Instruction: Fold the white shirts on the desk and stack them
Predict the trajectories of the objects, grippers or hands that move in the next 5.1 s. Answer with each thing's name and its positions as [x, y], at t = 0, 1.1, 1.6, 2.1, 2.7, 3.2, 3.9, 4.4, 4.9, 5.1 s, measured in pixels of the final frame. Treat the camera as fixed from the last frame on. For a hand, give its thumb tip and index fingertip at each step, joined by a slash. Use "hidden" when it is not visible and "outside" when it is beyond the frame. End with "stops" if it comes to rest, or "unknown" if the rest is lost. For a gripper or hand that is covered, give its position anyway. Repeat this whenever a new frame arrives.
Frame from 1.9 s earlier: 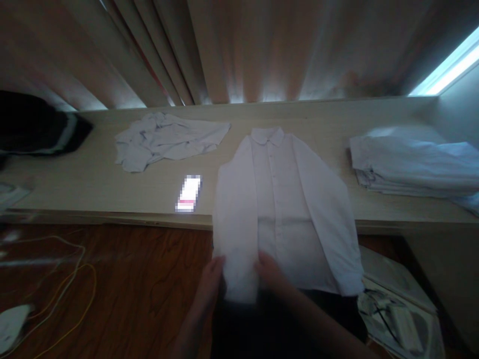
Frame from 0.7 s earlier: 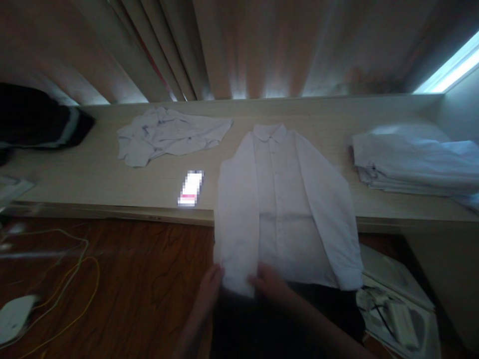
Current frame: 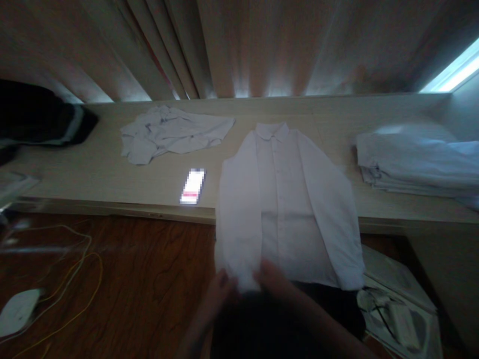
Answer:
left hand: [239, 276]/[235, 275] [238, 287]/[231, 270] [232, 287]/[229, 275] [235, 287]/[229, 270] [230, 292]/[230, 272] [234, 289]/[227, 271] [230, 292]/[231, 279] [226, 291]/[232, 284] [233, 289]/[230, 275] [230, 290]/[231, 275]
right hand: [255, 276]/[245, 266] [251, 278]/[243, 272] stops

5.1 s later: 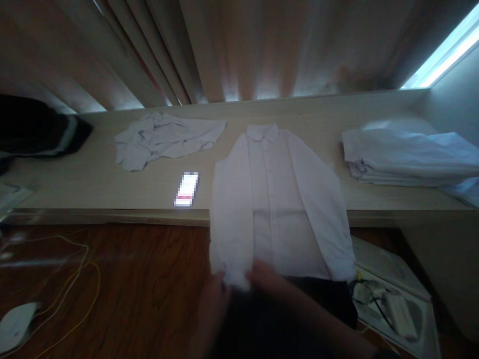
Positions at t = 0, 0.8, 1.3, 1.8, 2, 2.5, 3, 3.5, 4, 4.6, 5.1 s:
left hand: [225, 287]/[227, 273] [222, 281]/[227, 285] [231, 276]/[229, 277] [225, 273]/[230, 273] [224, 270]/[227, 272] [230, 270]/[231, 265] [223, 267]/[225, 268] [218, 270]/[220, 267] [228, 279]/[232, 275] [230, 268]/[228, 263] [231, 269]/[230, 274]
right hand: [246, 277]/[238, 271] [236, 284]/[236, 278] [238, 264]/[238, 271] [239, 260]/[238, 267] [240, 258]/[239, 265] [240, 260]/[238, 266] [240, 257]/[239, 262] [230, 284]/[222, 280] [233, 271]/[233, 268] [240, 263]/[237, 262] [240, 264]/[238, 265]

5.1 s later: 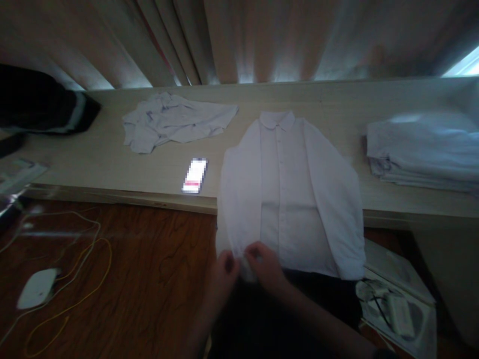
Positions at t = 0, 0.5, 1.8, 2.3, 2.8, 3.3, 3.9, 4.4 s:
left hand: [238, 259]/[236, 263] [238, 259]/[237, 263] [224, 263]/[227, 262] [219, 267]/[220, 262] [215, 268]/[219, 258] [229, 266]/[236, 262] [230, 254]/[234, 252] [228, 244]/[232, 247]
right hand: [248, 255]/[246, 255] [249, 251]/[247, 252] [250, 254]/[250, 255] [254, 250]/[254, 250] [245, 275]/[251, 265] [254, 269]/[251, 269] [257, 258]/[255, 257] [252, 261]/[248, 257]

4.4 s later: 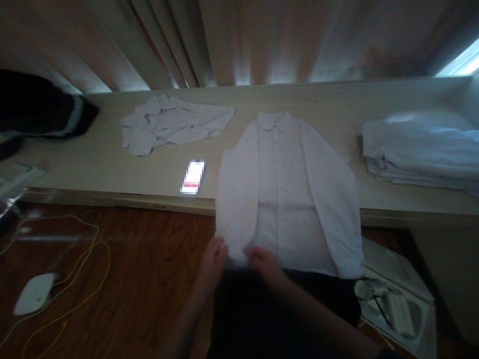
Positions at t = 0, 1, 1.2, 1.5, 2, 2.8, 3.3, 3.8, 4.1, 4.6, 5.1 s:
left hand: [226, 245]/[230, 248] [224, 253]/[233, 255] [224, 254]/[229, 255] [228, 262]/[229, 266] [216, 263]/[215, 262] [219, 270]/[227, 262] [223, 267]/[230, 262] [220, 255]/[220, 261] [222, 258]/[224, 262] [221, 259]/[225, 263] [212, 255]/[213, 259]
right hand: [251, 261]/[247, 258] [248, 259]/[238, 257] [246, 261]/[239, 258] [248, 264]/[243, 256] [257, 256]/[261, 259] [243, 280]/[239, 266] [244, 264]/[243, 265] [260, 249]/[257, 243] [258, 252]/[243, 243] [246, 252]/[240, 257] [244, 240]/[248, 237]

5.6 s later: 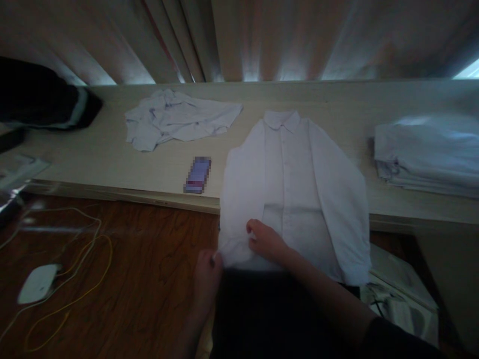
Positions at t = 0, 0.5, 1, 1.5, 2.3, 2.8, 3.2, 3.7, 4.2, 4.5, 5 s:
left hand: [218, 254]/[219, 260] [208, 205]/[203, 197] [206, 184]/[203, 179] [217, 270]/[220, 254] [233, 262]/[238, 254] [231, 252]/[232, 255] [223, 243]/[225, 248] [220, 249]/[222, 253] [236, 248]/[237, 251] [238, 255]/[240, 248] [236, 253]/[242, 250]
right hand: [255, 241]/[247, 233] [246, 261]/[233, 245] [248, 266]/[242, 254] [255, 251]/[256, 252] [253, 252]/[251, 257] [257, 248]/[257, 252] [250, 258]/[252, 260] [264, 248]/[261, 244] [244, 252]/[244, 258] stops

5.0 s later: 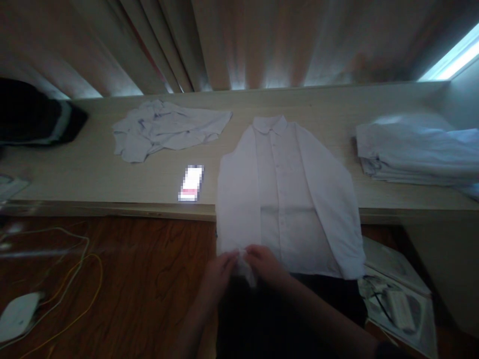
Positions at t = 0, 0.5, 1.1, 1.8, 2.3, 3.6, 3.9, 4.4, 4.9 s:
left hand: [235, 258]/[241, 255] [236, 258]/[239, 248] [240, 259]/[243, 257] [237, 259]/[240, 259] [238, 259]/[243, 257] [237, 262]/[239, 264] [238, 263]/[241, 263] [240, 261]/[240, 265] [238, 263]/[238, 269]
right hand: [245, 256]/[246, 263] [247, 258]/[246, 263] [240, 261]/[244, 258] [244, 262]/[241, 260] [246, 265]/[245, 272] [241, 265]/[245, 265] [246, 265]/[242, 263] [248, 262]/[244, 263] [242, 267]/[243, 263]

